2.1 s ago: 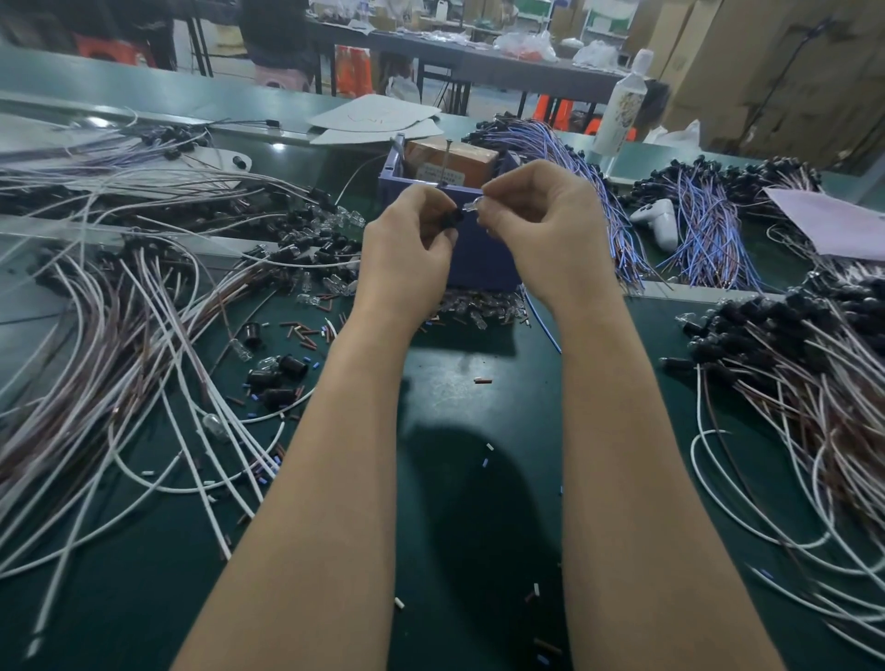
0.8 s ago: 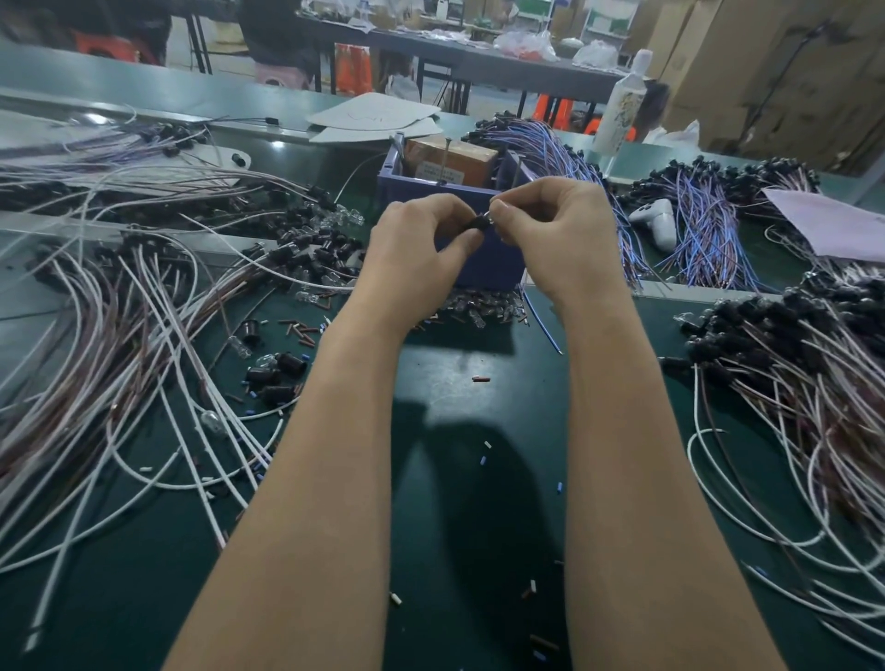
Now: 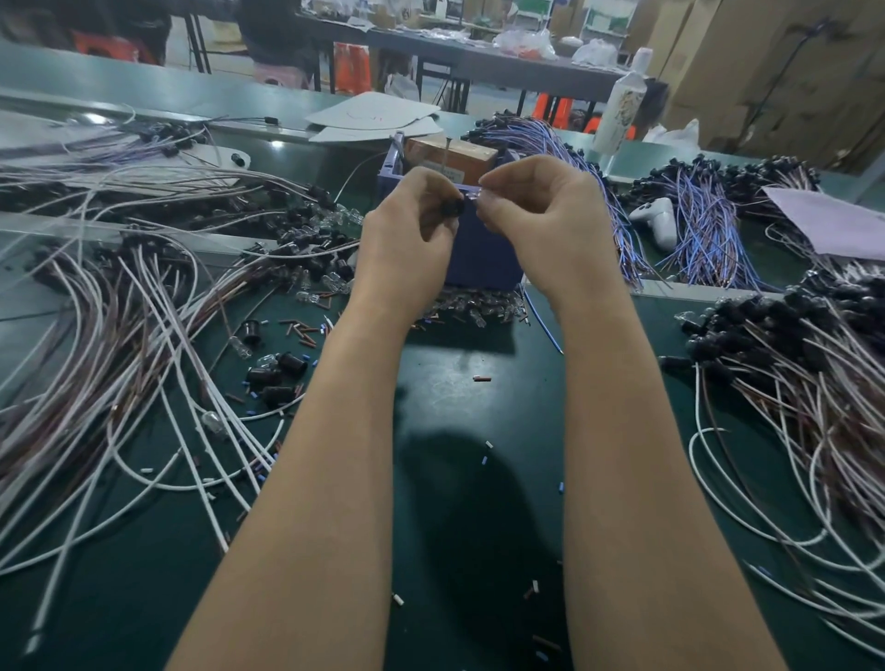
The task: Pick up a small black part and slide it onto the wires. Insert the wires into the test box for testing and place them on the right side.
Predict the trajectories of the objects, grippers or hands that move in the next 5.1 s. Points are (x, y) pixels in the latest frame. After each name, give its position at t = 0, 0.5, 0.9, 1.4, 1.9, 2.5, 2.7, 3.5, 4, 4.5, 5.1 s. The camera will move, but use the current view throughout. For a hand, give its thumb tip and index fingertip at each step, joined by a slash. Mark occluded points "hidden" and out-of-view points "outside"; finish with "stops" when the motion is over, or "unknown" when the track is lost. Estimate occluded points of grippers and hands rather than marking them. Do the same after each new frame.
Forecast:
white and brown wire pair with black socket: (454, 208) (457, 209) (475, 214) (472, 218) (468, 226) (447, 212) (445, 275) (455, 302) (451, 354) (456, 359) (452, 348)
small clear bulb: (470, 198) (471, 199) (488, 209) hidden hidden hidden (434, 360) (457, 494) hidden hidden hidden
left hand: (446, 224)/(461, 201) (453, 222)/(469, 203) (474, 218)/(482, 208) (470, 220)/(478, 217) (467, 228)/(473, 225) (404, 167)/(437, 183) (449, 201)/(471, 247) (388, 168)/(419, 197) (410, 257)/(426, 290) (405, 262)/(408, 268) (408, 262)/(416, 269)
right hand: (482, 197)/(482, 186) (482, 195)/(472, 189) (493, 200)/(484, 195) (483, 209)/(477, 205) (478, 218)/(482, 222) (511, 218)/(504, 246) (472, 247)/(460, 279) (466, 274)/(449, 293) (506, 241)/(516, 235) (528, 248)/(528, 227) (485, 232)/(495, 203)

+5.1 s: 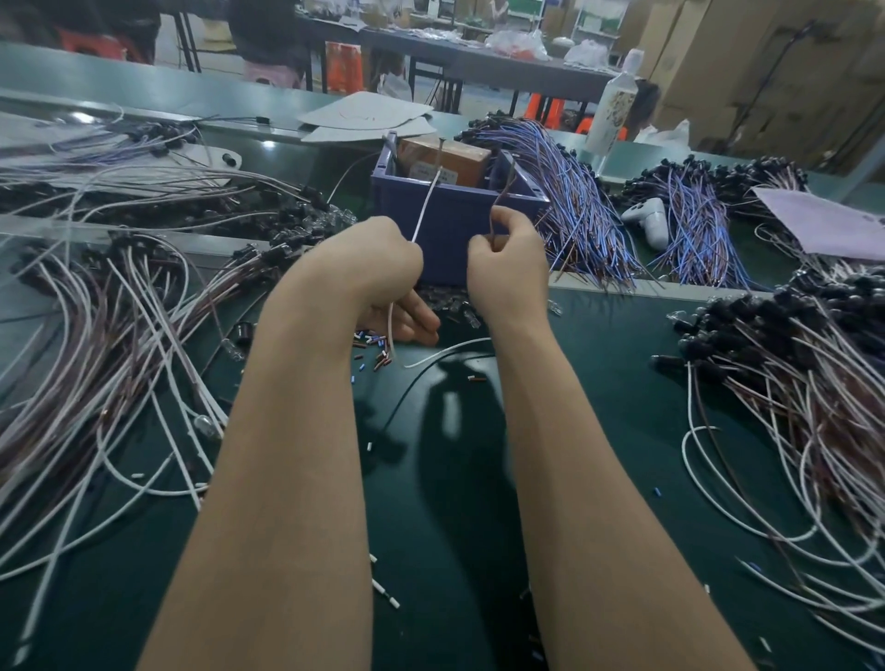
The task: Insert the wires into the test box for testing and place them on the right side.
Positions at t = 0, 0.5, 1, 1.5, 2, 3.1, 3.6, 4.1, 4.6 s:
white and brown wire pair with black socket: (445, 350) (441, 351) (438, 352) (439, 350) (441, 350) (469, 276) (419, 325) (412, 316) (411, 323)
left hand: (401, 265)/(409, 271) (391, 258)/(405, 272) (388, 261)/(394, 265) (381, 262)/(392, 273) (379, 266)/(398, 287) (478, 290)/(480, 294) (469, 259)/(466, 269) (468, 250)/(465, 271) (468, 264)/(462, 284)
right hand: (478, 234)/(488, 205) (467, 234)/(490, 203) (464, 232)/(489, 203) (463, 231)/(485, 200) (468, 231)/(488, 201) (481, 262)/(484, 265) (466, 234)/(462, 254) (463, 233)/(461, 257) (461, 245)/(458, 266)

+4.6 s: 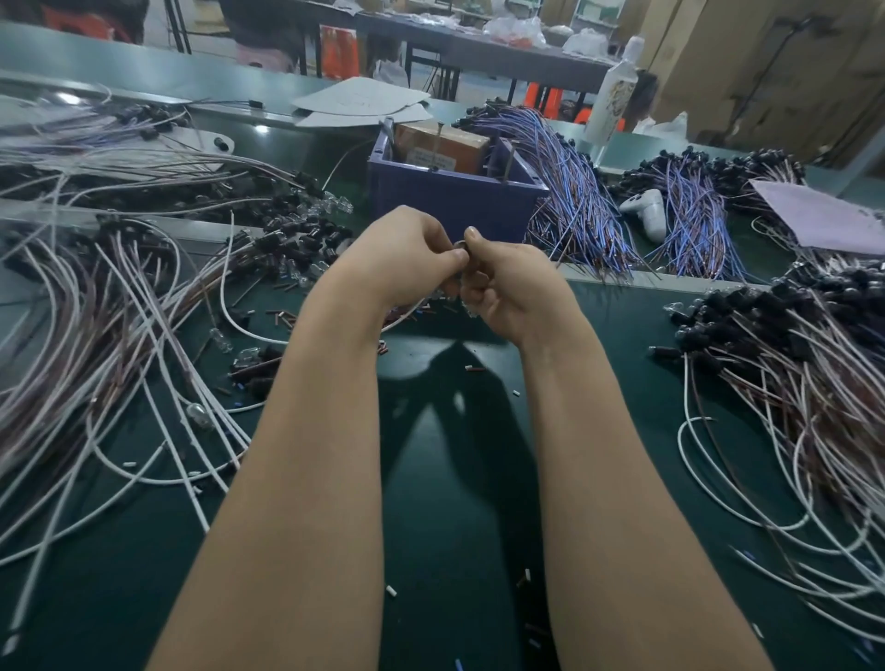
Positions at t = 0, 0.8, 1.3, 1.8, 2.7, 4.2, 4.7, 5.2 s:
white and brown wire pair with black socket: (408, 313) (448, 223) (439, 213) (445, 218) (456, 219) (455, 207) (474, 316) (429, 227)
small clear bulb: hidden hidden (462, 289) (460, 208) hidden hidden (398, 454) hidden
left hand: (466, 253)/(461, 273) (448, 238)/(465, 218) (443, 229)/(452, 216) (448, 230)/(460, 215) (453, 224)/(467, 223) (421, 167)/(441, 198) (496, 275)/(493, 317) (393, 237)/(401, 256)
right hand: (460, 234)/(456, 254) (478, 308)/(474, 307) (467, 285)/(463, 276) (465, 192)/(466, 190) (465, 202)/(465, 207) (516, 222)/(504, 229) (510, 188)/(488, 215) (540, 243)/(525, 249)

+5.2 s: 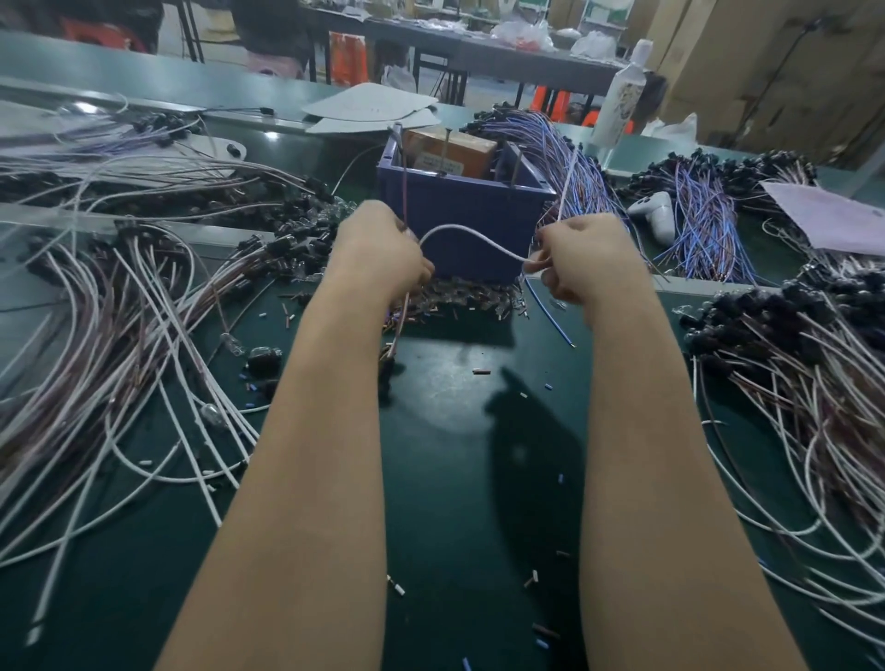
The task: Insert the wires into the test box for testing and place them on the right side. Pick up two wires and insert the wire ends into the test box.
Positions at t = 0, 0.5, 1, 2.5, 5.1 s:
white and brown wire pair with black socket: (440, 230) (466, 251) (475, 257) (466, 248) hidden
left hand: (405, 239)/(412, 258) (426, 227)/(431, 256) (437, 227)/(441, 254) (427, 230)/(449, 246) (186, 162)/(203, 171)
right hand: (549, 245)/(534, 251) (520, 276)/(503, 295) (511, 266)/(499, 287) (556, 220)/(542, 233) (273, 242)/(279, 241)

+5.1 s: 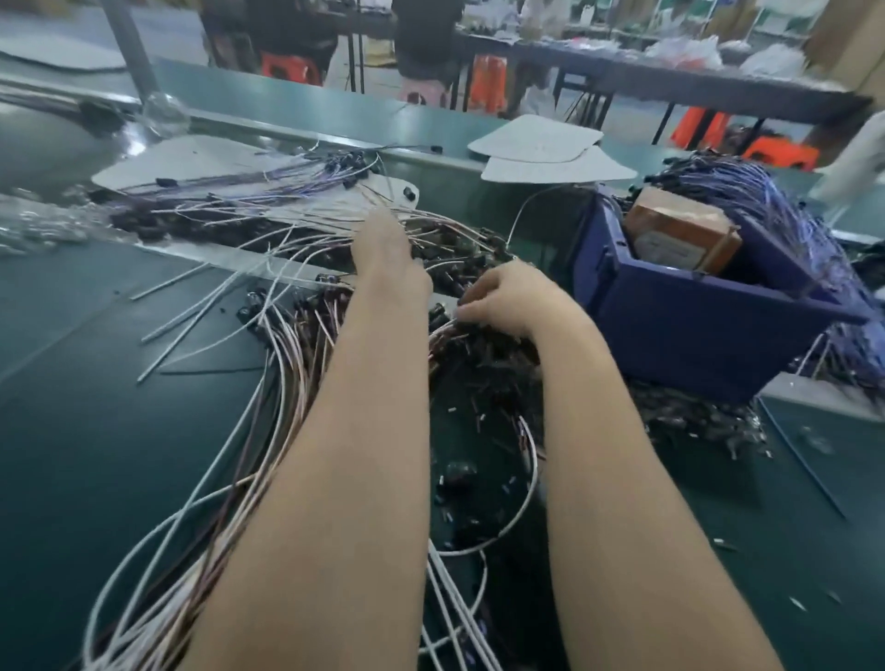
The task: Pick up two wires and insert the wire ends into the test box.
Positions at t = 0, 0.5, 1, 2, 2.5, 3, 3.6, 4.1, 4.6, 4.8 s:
white and brown wire pair with black socket: (442, 328) (582, 276) (765, 412) (739, 401) (758, 398) (770, 488) (760, 494) (740, 504) stops
left hand: (389, 223)/(396, 227) (675, 229)/(682, 319) (712, 352)/(758, 363) (454, 281)/(509, 282) (704, 373)/(698, 428) (721, 386)/(720, 416) (756, 389)/(740, 406) (785, 385)/(794, 405) (762, 381)/(780, 400) (752, 384)/(767, 398)
right hand: (458, 312)/(461, 308) (738, 259)/(733, 253) (853, 352)/(808, 355) (737, 388)/(713, 426) (758, 367)/(730, 391) (788, 329)/(771, 363) (758, 351)/(768, 373) (820, 354)/(819, 376) (801, 362)/(811, 388) (814, 381)/(807, 396)

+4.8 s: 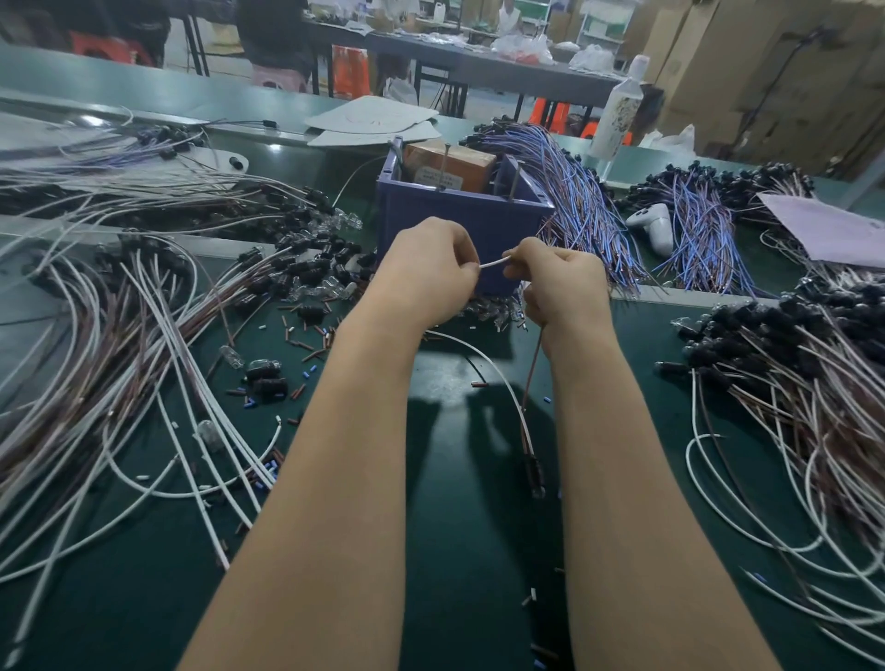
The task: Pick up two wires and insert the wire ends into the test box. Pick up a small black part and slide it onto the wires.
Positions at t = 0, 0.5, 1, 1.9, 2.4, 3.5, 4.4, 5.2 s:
white and brown wire pair with black socket: (480, 353) (473, 348) (475, 347) (475, 332) (462, 355) (478, 311) (488, 313) (487, 320)
left hand: (473, 260)/(482, 267) (442, 228)/(450, 237) (458, 229)/(466, 242) (393, 219)/(395, 220) (387, 201)/(402, 183) (423, 213)/(441, 196) (474, 239)/(477, 244) (465, 241)/(455, 228)
right hand: (517, 255)/(504, 261) (522, 235)/(493, 246) (457, 243)/(470, 246) (508, 260)/(498, 252) (497, 286)/(494, 294) (516, 255)/(507, 229) (528, 261)/(519, 234) (517, 261)/(513, 231)

